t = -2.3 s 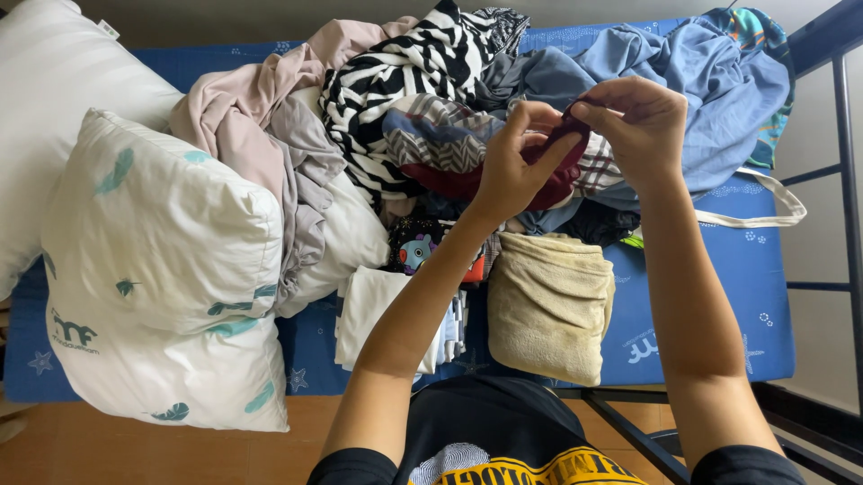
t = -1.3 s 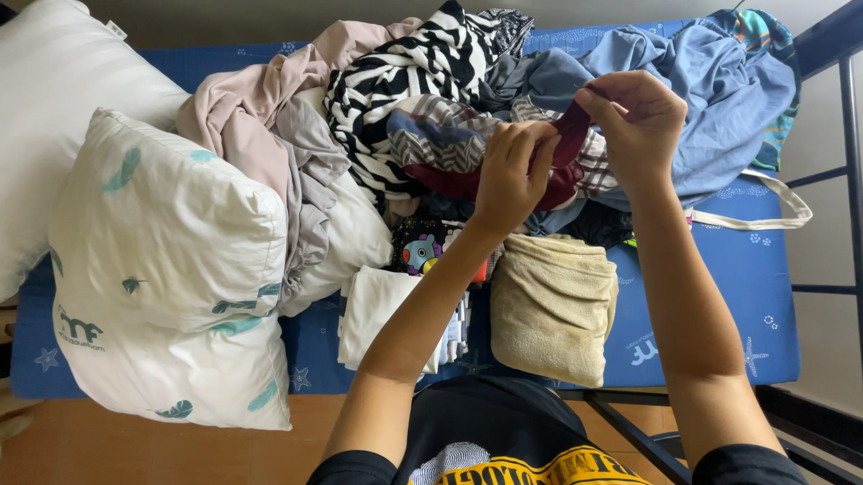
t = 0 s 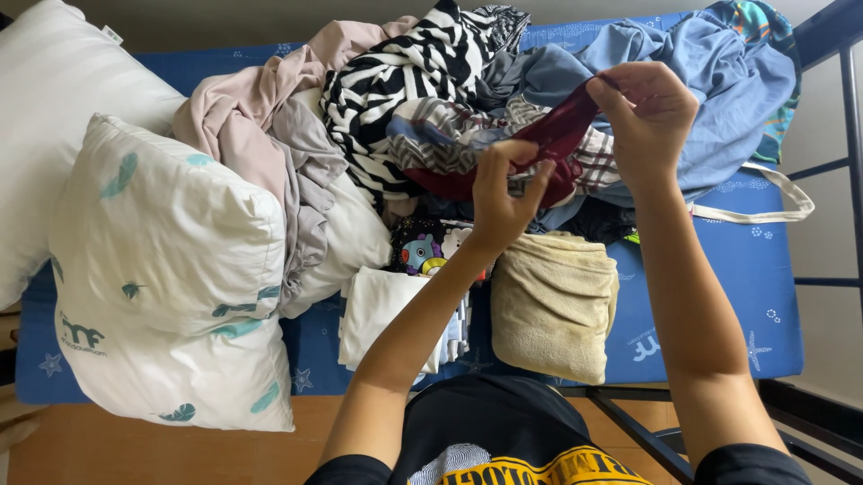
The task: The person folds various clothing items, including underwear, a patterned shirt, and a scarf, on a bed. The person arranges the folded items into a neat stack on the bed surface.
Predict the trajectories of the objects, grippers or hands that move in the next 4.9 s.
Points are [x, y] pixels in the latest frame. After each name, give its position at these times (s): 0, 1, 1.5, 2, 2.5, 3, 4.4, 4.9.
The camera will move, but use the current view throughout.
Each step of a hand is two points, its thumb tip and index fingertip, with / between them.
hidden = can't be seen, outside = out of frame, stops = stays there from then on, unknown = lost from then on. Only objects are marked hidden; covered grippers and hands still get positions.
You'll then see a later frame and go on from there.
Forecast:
maroon patterned scarf: [519, 145] [491, 149] [531, 140] [554, 160] [552, 131] [556, 133] [570, 157] [572, 163]
left hand: [550, 165]/[532, 152] [572, 153]/[564, 138] [552, 162]/[540, 149] [513, 188]/[516, 176] [390, 162]/[385, 160] [333, 158]/[332, 141] [538, 162]/[527, 144] [525, 174]/[527, 159]
right hand: [596, 84]/[607, 78] [588, 91]/[600, 85] [620, 73]/[635, 64] [735, 19]/[757, 7] [842, 23]/[816, 3] [854, 46]/[835, 18] [776, 34]/[759, 41] [751, 46]/[770, 51]

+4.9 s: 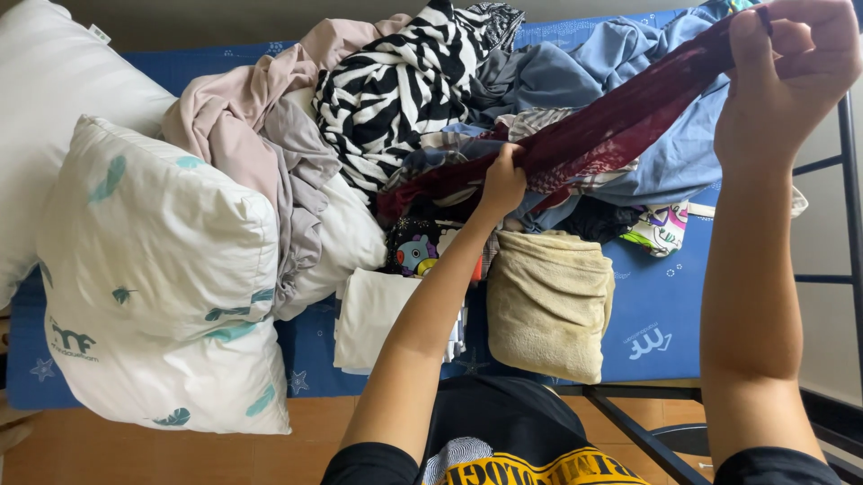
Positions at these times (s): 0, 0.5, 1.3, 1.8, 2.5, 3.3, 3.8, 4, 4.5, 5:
maroon patterned scarf: [566, 151] [571, 151] [554, 157] [550, 163] [611, 138] [594, 168] [600, 173] [599, 172] [605, 171] [586, 153]
left hand: [520, 164]/[522, 149] [523, 160]/[528, 153] [458, 169]/[460, 166] [412, 160]/[421, 159] [391, 182]/[391, 175] [606, 90]/[618, 73] [627, 130]/[637, 120] [617, 130]/[630, 121] [606, 147]/[612, 135] [528, 105]/[529, 78]
right hand: [745, 25]/[763, 29] [739, 40]/[760, 31] [712, 73]/[730, 63] [723, 76]/[737, 66] outside [672, 75]/[686, 60] [682, 63]/[698, 48] [680, 62]/[695, 47] [679, 59]/[694, 46] [714, 39]/[728, 36]

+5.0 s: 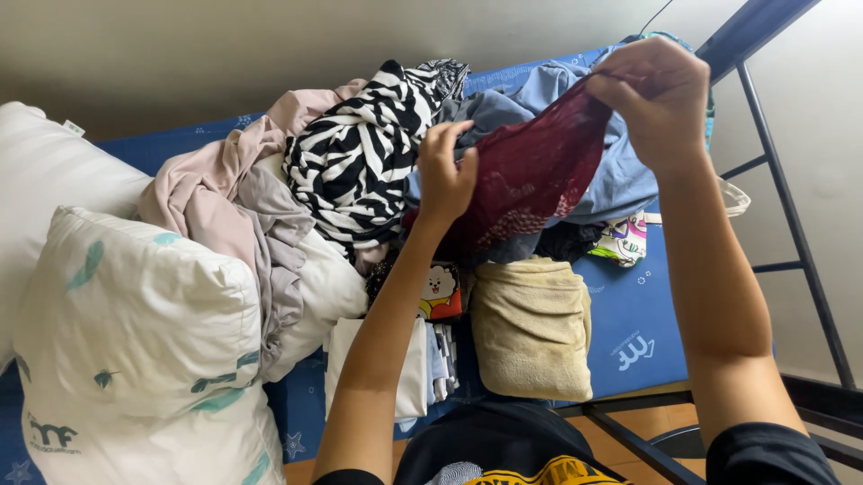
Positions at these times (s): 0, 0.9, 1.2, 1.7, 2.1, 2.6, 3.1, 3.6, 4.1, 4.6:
maroon patterned scarf: [523, 182] [426, 207] [413, 212] [470, 195] [476, 219] [499, 198] [464, 199] [471, 223] [483, 223] [495, 222]
left hand: [469, 147]/[466, 123] [296, 113]/[290, 91] [192, 151]/[190, 145] [448, 242]/[441, 232] [396, 267]/[392, 260] [313, 251]/[323, 228] [186, 226]/[179, 225] [100, 252]/[151, 259] [173, 236]/[203, 236] [272, 215]/[271, 203]
right hand: [604, 76]/[614, 73] [479, 257]/[475, 252] [531, 215]/[519, 207] [461, 209]/[453, 224] [559, 196]/[569, 193] [689, 114]/[687, 110] [730, 131]/[729, 127] [735, 124]/[727, 130] [761, 153]/[779, 145] unknown

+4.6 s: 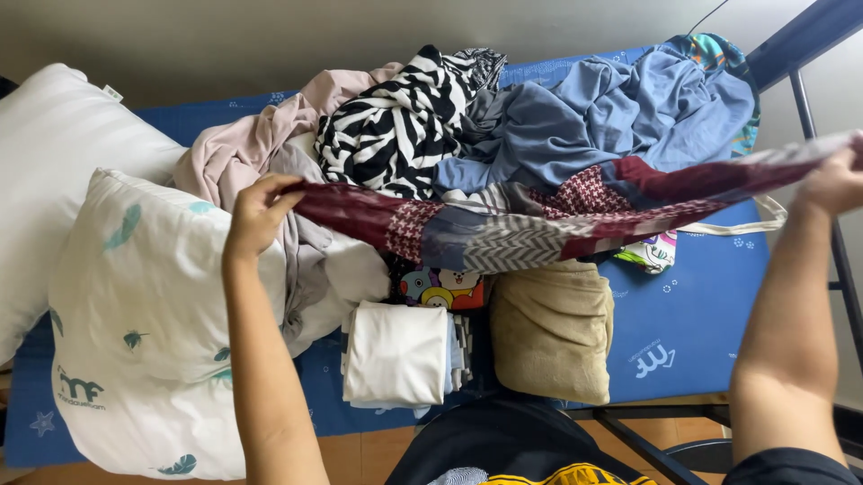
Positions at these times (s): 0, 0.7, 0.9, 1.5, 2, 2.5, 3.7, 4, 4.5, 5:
maroon patterned scarf: [526, 222] [486, 197] [484, 196] [468, 154] [456, 163] [461, 162] [447, 178] [437, 165] [439, 173] [448, 172]
left hand: [305, 195]/[304, 183] [497, 139]/[508, 129] [493, 128]/[506, 118] [351, 62]/[362, 50] [280, 101]/[282, 89] [299, 87]/[302, 70] [361, 91]/[370, 74] [343, 92]/[350, 75] [314, 109]/[313, 92] [327, 119]/[327, 102]

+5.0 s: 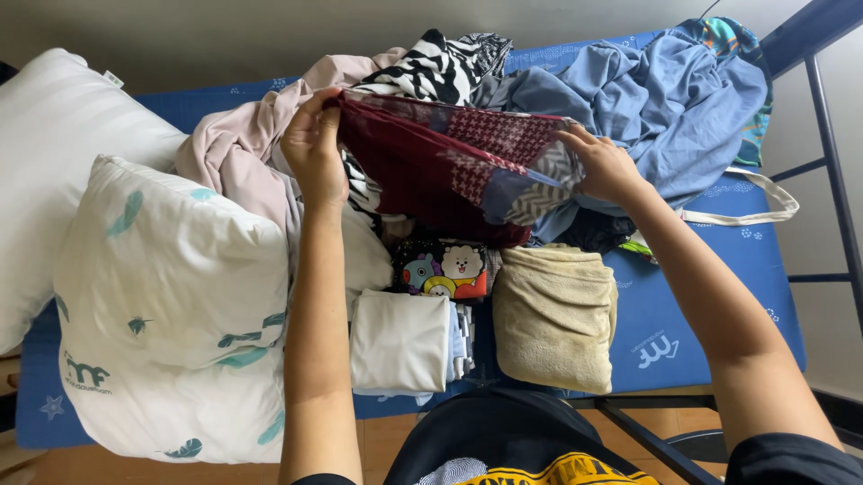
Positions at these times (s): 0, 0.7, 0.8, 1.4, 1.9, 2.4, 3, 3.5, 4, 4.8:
maroon patterned scarf: [458, 164] [469, 169] [469, 169] [478, 177] [483, 189] [459, 186] [476, 190] [518, 153] [514, 160] [487, 206]
left hand: [336, 109]/[336, 91] [339, 141]/[339, 126] [336, 139]/[335, 124] [370, 150]/[373, 135] [400, 169]/[404, 159] [337, 166]/[334, 150] [335, 166]/[340, 156] [341, 150]/[348, 138] [358, 148]/[357, 128] [464, 164]/[459, 135]
right hand: [579, 192]/[555, 129] [580, 177]/[579, 110] [579, 172]/[589, 96] [593, 142]/[605, 130] [591, 156]/[602, 150] [601, 141]/[606, 152] [620, 135]/[638, 107] [704, 82]/[719, 56] [704, 103]/[698, 79] [478, 170]/[481, 153]

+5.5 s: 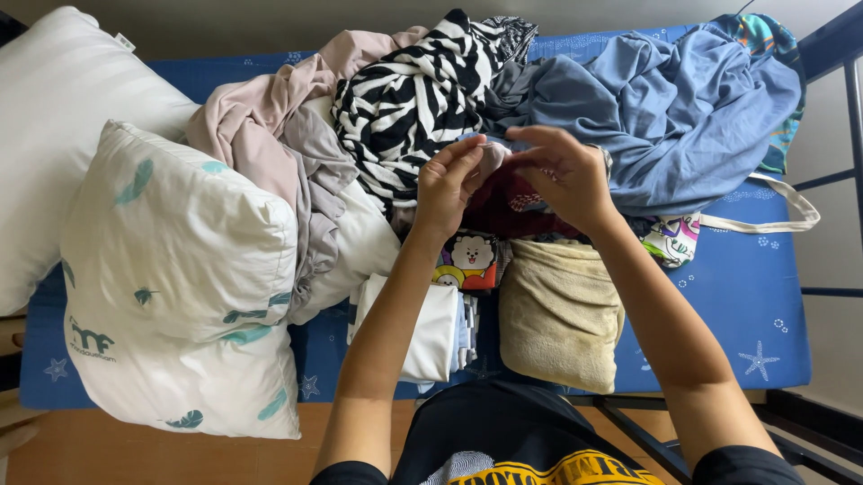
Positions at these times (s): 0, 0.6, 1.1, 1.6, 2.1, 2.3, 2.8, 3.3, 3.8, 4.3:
maroon patterned scarf: [510, 202] [517, 205] [521, 200] [523, 201] [519, 203] [519, 199] [528, 193] [547, 158] [541, 124] [531, 131]
left hand: [477, 151]/[485, 139] [500, 162]/[511, 156] [491, 146]/[500, 147] [496, 140]/[501, 140] [499, 152]/[510, 136] [499, 155]/[503, 129] [507, 129]/[498, 131] [523, 165]/[512, 154] [439, 185]/[433, 188] [379, 182]/[380, 182]
right hand: [528, 171]/[517, 140] [520, 169]/[521, 161] [532, 172]/[534, 163] [534, 140]/[532, 142] [513, 149]/[516, 136] [519, 146]/[523, 136] [524, 132]/[523, 120] [545, 78]/[548, 73] outside/[749, 10] [815, 19]/[797, 20]

